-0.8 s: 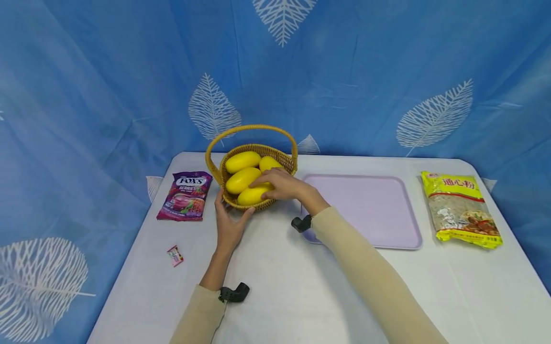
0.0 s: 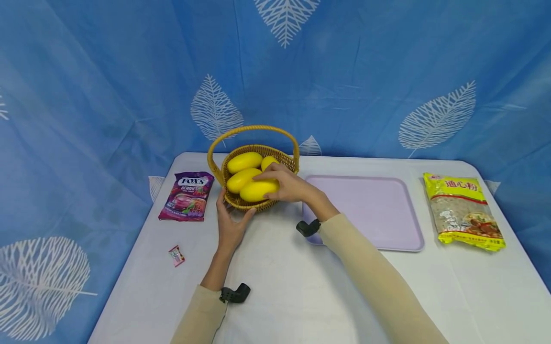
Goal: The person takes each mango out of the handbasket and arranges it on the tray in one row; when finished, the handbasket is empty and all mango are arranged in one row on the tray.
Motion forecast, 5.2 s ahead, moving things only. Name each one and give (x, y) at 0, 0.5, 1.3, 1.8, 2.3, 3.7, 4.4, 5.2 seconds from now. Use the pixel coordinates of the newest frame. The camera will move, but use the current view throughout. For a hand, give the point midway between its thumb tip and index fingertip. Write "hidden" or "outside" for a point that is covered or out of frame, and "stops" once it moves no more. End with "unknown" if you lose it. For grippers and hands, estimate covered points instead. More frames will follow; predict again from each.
yellow mango: (259, 190) (261, 189) (308, 187) (328, 191) (325, 197) stops
right hand: (260, 189) (262, 189) (310, 191) (330, 194) (325, 202) (307, 189) (271, 178) (267, 176)

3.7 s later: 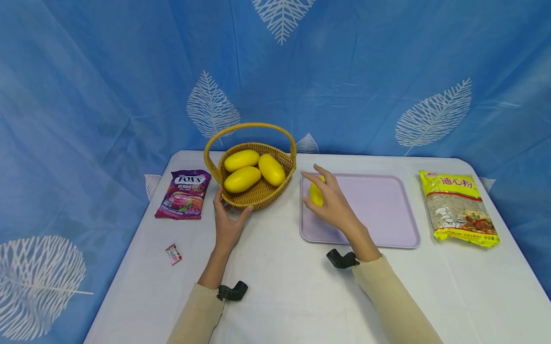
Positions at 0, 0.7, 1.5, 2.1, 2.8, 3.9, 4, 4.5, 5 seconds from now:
yellow mango: (272, 169) (272, 169) (266, 171) (266, 171) (266, 172) (261, 167) (262, 169) (303, 168) (347, 184)
right hand: (304, 187) (268, 176) (264, 174) (263, 176) (263, 176) (259, 174) (260, 176) (304, 178) (347, 189)

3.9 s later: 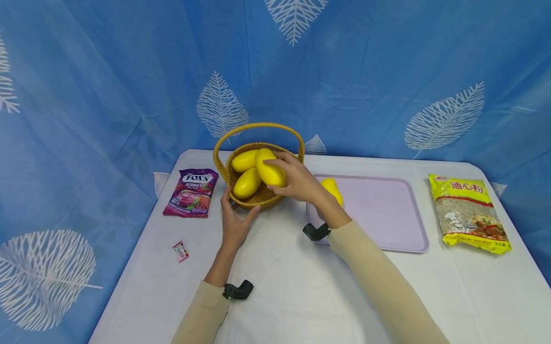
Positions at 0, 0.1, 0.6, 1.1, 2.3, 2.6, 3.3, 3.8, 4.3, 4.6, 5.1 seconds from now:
yellow mango: (270, 167) (272, 169) (313, 169) (356, 186) (352, 198) stops
right hand: (268, 175) (269, 176) (313, 179) (355, 191) (350, 203) (351, 200) (301, 192) (265, 185) (250, 183) (245, 182) (242, 183)

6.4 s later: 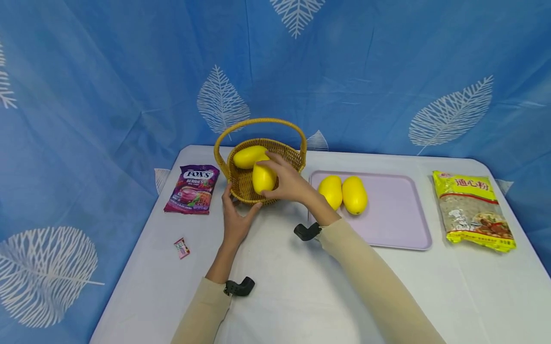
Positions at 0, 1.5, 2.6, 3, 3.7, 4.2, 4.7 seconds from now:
yellow mango: (263, 178) (383, 184) (377, 196) stops
right hand: (260, 178) (382, 191) (374, 202) (375, 202) (353, 185) (295, 180) (265, 169)

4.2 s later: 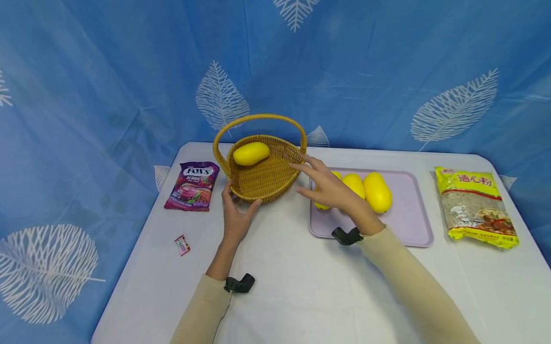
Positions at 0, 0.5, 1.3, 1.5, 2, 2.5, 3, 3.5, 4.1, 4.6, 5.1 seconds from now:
yellow mango: (251, 153) (251, 153) (246, 159) (245, 160) (249, 172) (258, 175) (259, 168) (269, 167) (300, 178) (372, 167) (407, 184)
right hand: (295, 177) (265, 166) (248, 164) (245, 165) (244, 181) (254, 185) (256, 179) (266, 182) (299, 196) (368, 183) (401, 191)

